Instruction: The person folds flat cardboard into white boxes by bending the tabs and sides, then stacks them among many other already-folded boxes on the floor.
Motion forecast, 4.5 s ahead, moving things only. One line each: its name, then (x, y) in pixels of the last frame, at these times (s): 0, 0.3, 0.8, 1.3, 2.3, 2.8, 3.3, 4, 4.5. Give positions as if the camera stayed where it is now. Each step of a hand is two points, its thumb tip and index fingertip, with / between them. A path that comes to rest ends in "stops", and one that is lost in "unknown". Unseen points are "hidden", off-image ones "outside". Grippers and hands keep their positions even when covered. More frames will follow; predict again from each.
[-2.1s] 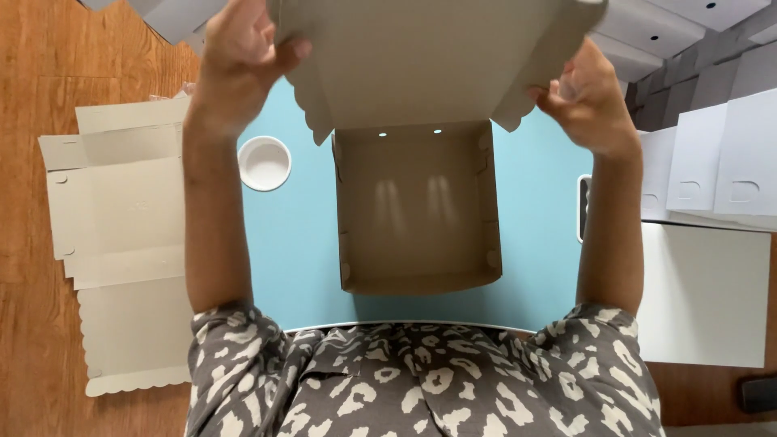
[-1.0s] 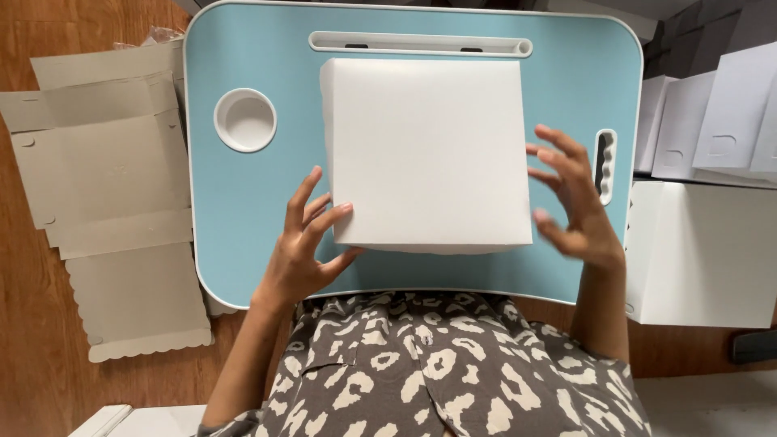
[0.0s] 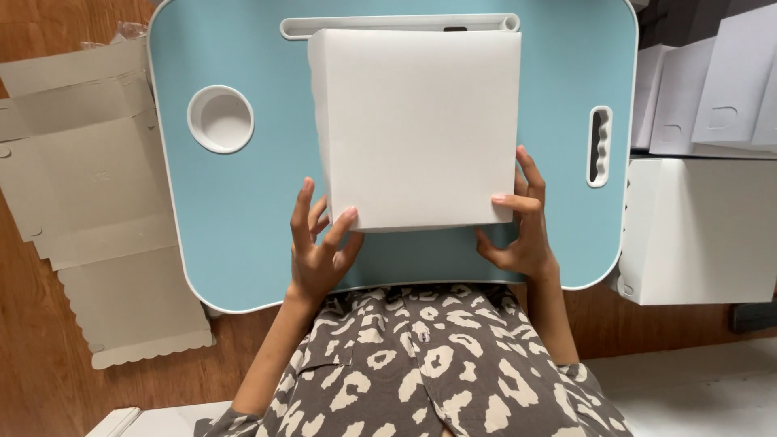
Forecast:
white folded cardboard box: (419, 130) (426, 127) (600, 164) (759, 266) (712, 203) stops
scalloped cardboard box blank: (103, 218) (103, 218) (103, 218) (103, 218) (103, 218) (103, 218) (103, 218) (83, 210) (72, 211)
left hand: (363, 222)/(354, 208) (358, 230)/(351, 201) (435, 232)/(437, 176) (600, 328)/(685, 284) (561, 302)/(620, 270) (342, 216)/(352, 208) (71, 243)/(51, 237) (104, 247)/(92, 247) (97, 257)/(77, 257)
right hand: (476, 229)/(497, 201) (491, 217)/(500, 197) (592, 282)/(645, 262) outside outside (355, 193)/(334, 168) (107, 215)/(62, 202) (186, 177)/(175, 182) (192, 184)/(170, 181)

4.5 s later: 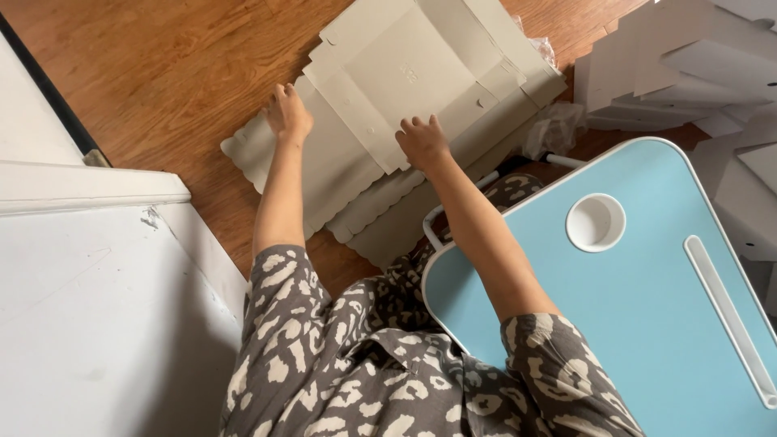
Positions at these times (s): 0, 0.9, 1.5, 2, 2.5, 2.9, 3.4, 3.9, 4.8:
scalloped cardboard box blank: (374, 112) (408, 110) (488, 249) (545, 240) (716, 257) (686, 295) (614, 246) (608, 246) (614, 253)
left hand: (299, 108)/(288, 89) (332, 119)/(323, 95) (355, 132)/(371, 129) (418, 252)/(456, 276) outside/(758, 115) (628, 164)/(674, 146) (630, 414)/(700, 403) (621, 400)/(636, 403) (619, 400)/(633, 406)
right hand: (409, 159)/(402, 139) (404, 150)/(403, 100) (513, 67)/(623, 32) (756, 151)/outside outside outside outside (681, 413)/(725, 421) (720, 391)/(746, 386)

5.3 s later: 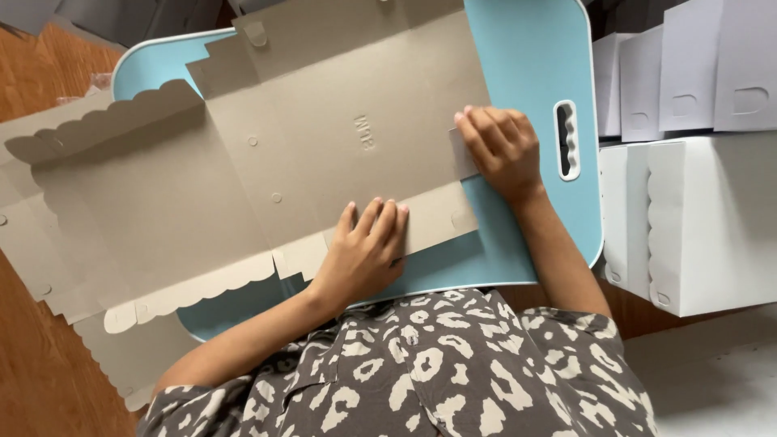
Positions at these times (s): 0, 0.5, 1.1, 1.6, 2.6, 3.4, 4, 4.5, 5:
scalloped cardboard box blank: (270, 168) (277, 168) (281, 168) (278, 170) (284, 166) (288, 165) (311, 143) stops
left hand: (403, 250)/(406, 209) (382, 215)/(394, 201) (385, 197)/(396, 173) (392, 220)/(391, 126) (386, 222)/(377, 122) (340, 243)/(382, 137) (320, 227)/(322, 215) (322, 199)/(332, 162) (322, 188)/(335, 151)
right hand: (463, 125)/(456, 116) (479, 212)/(450, 178) (428, 190)/(416, 176) (401, 211)/(405, 165) (434, 208)/(384, 126) (469, 176)/(391, 127) (486, 187)/(412, 131) (360, 263)/(326, 227) (337, 264)/(305, 226)

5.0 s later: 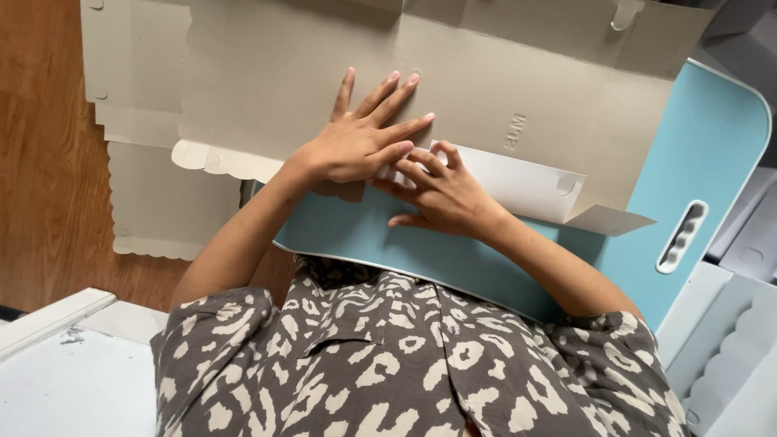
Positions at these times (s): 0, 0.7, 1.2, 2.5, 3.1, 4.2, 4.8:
scalloped cardboard box blank: (416, 102) (522, 104) (547, 105) (548, 116) (548, 113) (557, 117) (556, 111)
left hand: (410, 146)/(432, 116) (500, 184)/(519, 117) (407, 183)/(416, 174) (441, 183)/(452, 93) (404, 180)/(442, 77) (378, 157)/(390, 69) (360, 54)/outside
right hand: (386, 225)/(372, 176) (495, 195)/(487, 170) (474, 197)/(480, 174) (434, 185)/(456, 120) (453, 183)/(451, 94) (459, 179)/(405, 135) (377, 213)/(359, 161)

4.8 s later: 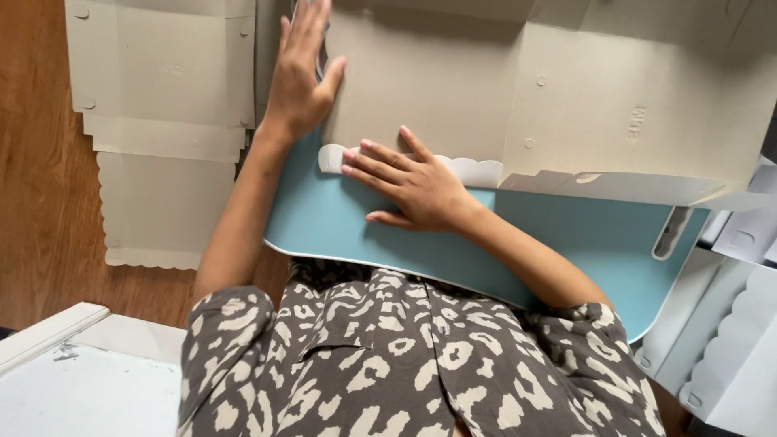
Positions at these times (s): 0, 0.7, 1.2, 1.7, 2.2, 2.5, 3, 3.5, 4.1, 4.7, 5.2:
scalloped cardboard box blank: (538, 109) (535, 106) (543, 93) (540, 94) (535, 104) (533, 108) (532, 109) (542, 110) (462, 150) (423, 153) (425, 159)
left hand: (343, 60)/(329, 2) (346, 53)/(348, 12) (361, 32)/outside (362, 0)/(369, 8) (398, 66)/(418, 26) (400, 79)/(414, 28) (365, 77)/(375, 36) (375, 71)/(356, 22) (377, 60)/(305, 24) (393, 188)/(411, 105) (393, 190)/(418, 78)
right hand: (366, 218)/(345, 167) (359, 164)/(354, 113) (392, 107)/(405, 52) (483, 12)/(475, 12) (432, 77)/(427, 29) (437, 77)/(430, 29) (469, 53)/(459, 42) (501, 36)/(496, 73) (436, 152)/(442, 86) (447, 104)/(447, 6) (421, 162)/(422, 107)

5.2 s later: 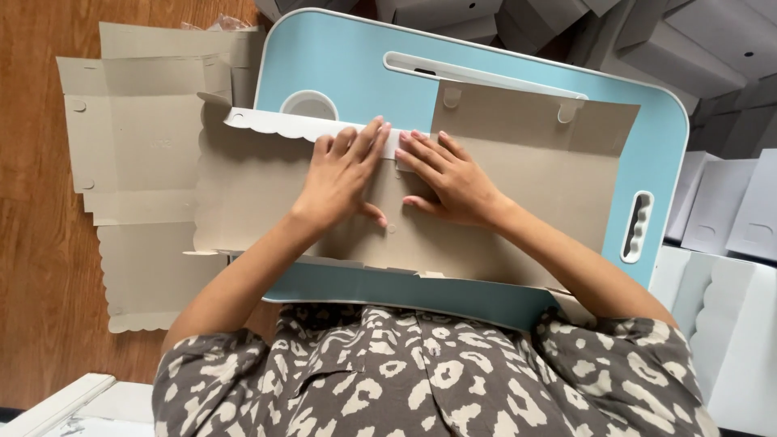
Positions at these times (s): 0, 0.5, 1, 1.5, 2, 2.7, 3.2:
scalloped cardboard box blank: (404, 198) (400, 202) (366, 203) (352, 211) (350, 214) (332, 223) (320, 227)
left hand: (379, 230)/(387, 129) (393, 228)/(386, 137) (350, 234)/(345, 132) (335, 237)/(341, 134) (365, 219)/(398, 156) (416, 181)/(419, 131) (406, 182)/(397, 129)
right hand: (400, 201)/(394, 152) (425, 204)/(416, 153) (508, 123)/(522, 45) (485, 167)/(475, 150) (467, 168)/(461, 161) (420, 185)/(416, 137) (467, 170)/(481, 127)

